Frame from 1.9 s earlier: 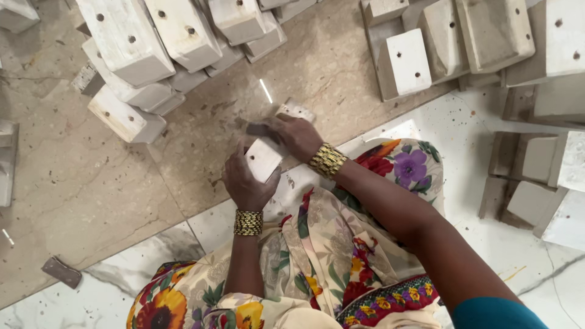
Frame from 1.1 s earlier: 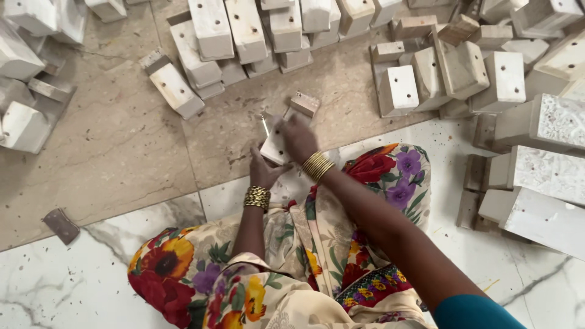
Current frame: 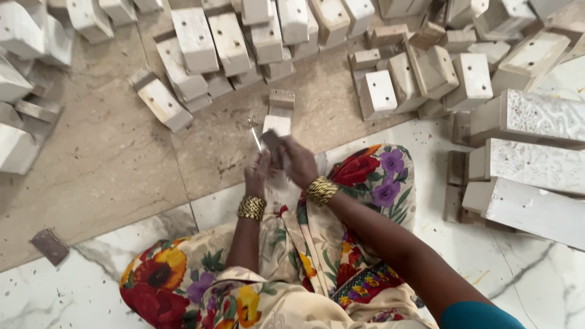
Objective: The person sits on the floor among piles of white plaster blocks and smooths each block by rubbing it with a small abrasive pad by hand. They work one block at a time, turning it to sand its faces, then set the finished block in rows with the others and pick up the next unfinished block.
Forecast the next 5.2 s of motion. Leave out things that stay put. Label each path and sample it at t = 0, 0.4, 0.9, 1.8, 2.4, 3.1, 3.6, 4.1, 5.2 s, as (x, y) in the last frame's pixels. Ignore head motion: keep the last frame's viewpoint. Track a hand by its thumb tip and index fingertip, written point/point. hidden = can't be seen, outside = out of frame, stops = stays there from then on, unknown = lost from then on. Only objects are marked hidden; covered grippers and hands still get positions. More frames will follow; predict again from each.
dark abrasive pad: (273, 146) (242, 154) (306, 141) (231, 103) (290, 152) (285, 155) (280, 151) (251, 151) (312, 117)
white two-hole block: (278, 121) (278, 122) (281, 124) (294, 114) (385, 75) (391, 79) stops
white angled block: (256, 11) (256, 11) (256, 11) (256, 11) (256, 11) (256, 11) (260, 17) (300, 107) (271, 126)
left hand: (270, 151)/(273, 149) (242, 154)/(240, 157) (300, 158)/(296, 140) (228, 112)/(226, 114) (283, 153)/(284, 150) (282, 158)/(286, 154) (276, 155)/(278, 150) (249, 154)/(249, 149) (282, 153)/(252, 135)
right hand: (282, 150)/(279, 141) (261, 151)/(286, 113) (315, 131)/(297, 132) (317, 120)/(307, 113) (367, 90)/(388, 71) (301, 107)/(310, 84) (263, 24)/(269, 1) (305, 135)/(317, 114) (313, 117)/(315, 103)

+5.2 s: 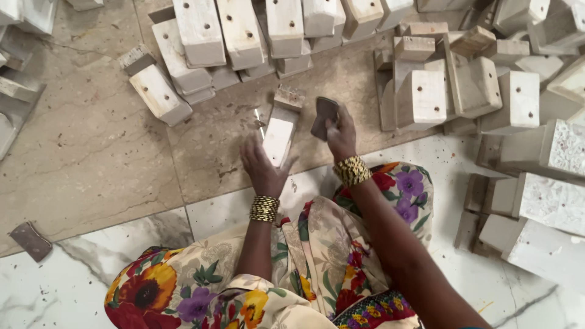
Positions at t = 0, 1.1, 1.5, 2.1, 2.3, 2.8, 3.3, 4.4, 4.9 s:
dark abrasive pad: (324, 118) (271, 131) (309, 146) (297, 161) (301, 117) (270, 161) (244, 158) (210, 140) (245, 163)
white angled block: (280, 131) (282, 147) (282, 142) (280, 139) (285, 138) (292, 128) (293, 132) (312, 130) (458, 72)
left hand: (289, 155)/(258, 134) (283, 166)/(261, 146) (282, 162)/(254, 139) (269, 156)/(256, 142) (290, 169)/(266, 145) (270, 161)/(260, 144) (233, 148)/(237, 152) (201, 135)/(198, 131) (237, 160)/(241, 159)
right hand: (326, 118)/(330, 102) (281, 131)/(273, 128) (317, 144)/(314, 142) (300, 168)/(292, 160) (301, 126)/(304, 122) (278, 167)/(279, 160) (270, 152)/(297, 117) (321, 141)/(319, 101) (436, 85)/(469, 60)

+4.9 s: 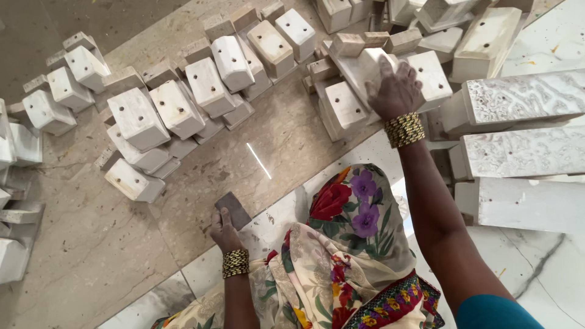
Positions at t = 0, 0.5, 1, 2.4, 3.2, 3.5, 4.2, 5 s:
dark abrasive pad: (232, 211) (237, 212) (246, 211) (247, 165) (269, 146) (288, 166) (274, 192) (274, 172)
small rounded white block: (231, 59) (231, 59) (231, 55) (247, 192) (263, 197) (259, 197) (253, 191) (251, 181)
left hand: (223, 211)/(227, 209) (229, 212)/(231, 208) (237, 211)/(239, 204) (273, 203)/(234, 191) (276, 213)/(246, 199) (271, 211)/(243, 201) (267, 212)/(234, 194) (268, 209)/(248, 200)
right hand: (368, 87)/(385, 57) (272, 116)/(278, 83) (225, 65)/(244, 22) (257, 166)/(254, 160) (275, 142)/(272, 139) (283, 159)/(283, 157) (271, 189)/(274, 194) (264, 207)/(258, 200)

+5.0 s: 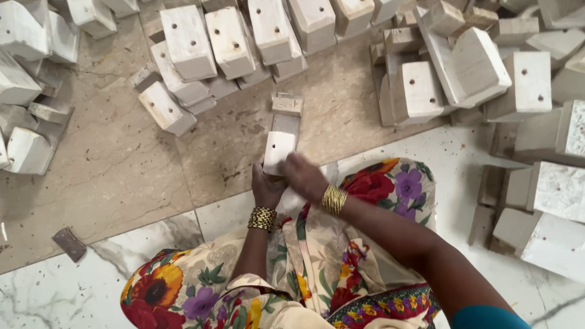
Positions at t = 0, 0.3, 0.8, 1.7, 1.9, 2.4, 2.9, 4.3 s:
dark abrasive pad: (305, 138) (307, 129) (301, 147) (263, 164) (247, 153) (239, 94) (258, 116) (279, 164)
small rounded white block: (282, 142) (281, 141) (275, 140) (279, 137) (287, 141) (287, 145) (282, 139) (378, 90)
left hand: (291, 175)/(272, 159) (295, 172)/(266, 155) (271, 162)/(253, 155) (257, 168)/(253, 164) (243, 158)/(238, 151) (235, 113)/(234, 90) (263, 126)/(253, 116) (273, 168)/(275, 160)
right hand: (288, 171)/(284, 163) (310, 128)/(313, 126) (307, 151)/(306, 150) (283, 161)/(290, 124) (292, 143)/(292, 123) (311, 144)/(295, 141) (311, 143)/(295, 140) (350, 92)/(354, 74)

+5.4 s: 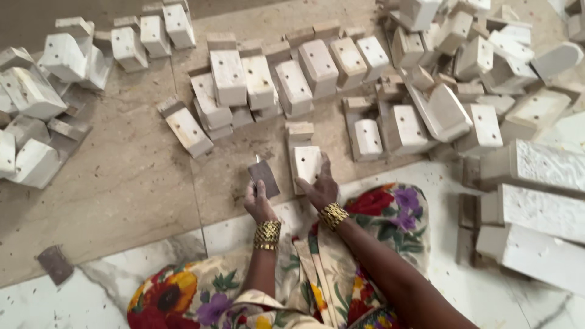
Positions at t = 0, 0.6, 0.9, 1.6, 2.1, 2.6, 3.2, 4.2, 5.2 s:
dark abrasive pad: (263, 179) (301, 169) (279, 152) (323, 150) (312, 162) (291, 159) (316, 192) (283, 161) (273, 201)
cream-white two-hole block: (306, 163) (281, 174) (284, 179) (287, 177) (295, 184) (291, 181) (288, 177) (293, 182) (295, 172)
left hand: (260, 181)/(260, 177) (291, 188)/(264, 174) (294, 197)/(271, 173) (291, 197)/(267, 175) (293, 209)/(274, 182) (294, 199)/(271, 179) (293, 195)/(266, 175) (300, 199)/(274, 181) (246, 180)/(264, 183)
right hand: (298, 182)/(325, 153) (305, 169)/(305, 163) (280, 154)/(287, 152) (327, 145)/(327, 141) (315, 156)/(311, 155) (292, 157)/(291, 146) (322, 185)/(313, 184) (287, 166)/(286, 158) (281, 206)/(279, 201)

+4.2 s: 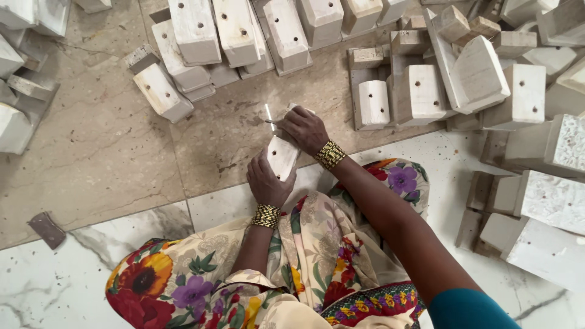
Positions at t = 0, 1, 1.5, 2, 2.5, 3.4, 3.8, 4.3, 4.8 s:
dark abrasive pad: (276, 124) (265, 168) (268, 166) (245, 150) (290, 160) (273, 166) (278, 169) (285, 161) (274, 153)
cream-white two-hole block: (284, 151) (288, 139) (288, 139) (290, 136) (297, 136) (385, 65) stops
left hand: (294, 166)/(266, 147) (236, 144)/(258, 145) (243, 140)/(257, 137) (238, 143)/(236, 144) (285, 157)/(287, 148) (265, 162)/(268, 155) (269, 165)/(273, 158) (276, 157)/(279, 150) (262, 148)/(267, 141)
right hand: (281, 130)/(280, 121) (274, 174)/(271, 168) (277, 166)/(276, 161) (265, 158)/(299, 122) (304, 158)/(319, 123) (362, 85)/(366, 65) (272, 62)/(286, 26) (277, 42)/(290, 18) (201, 41)/outside

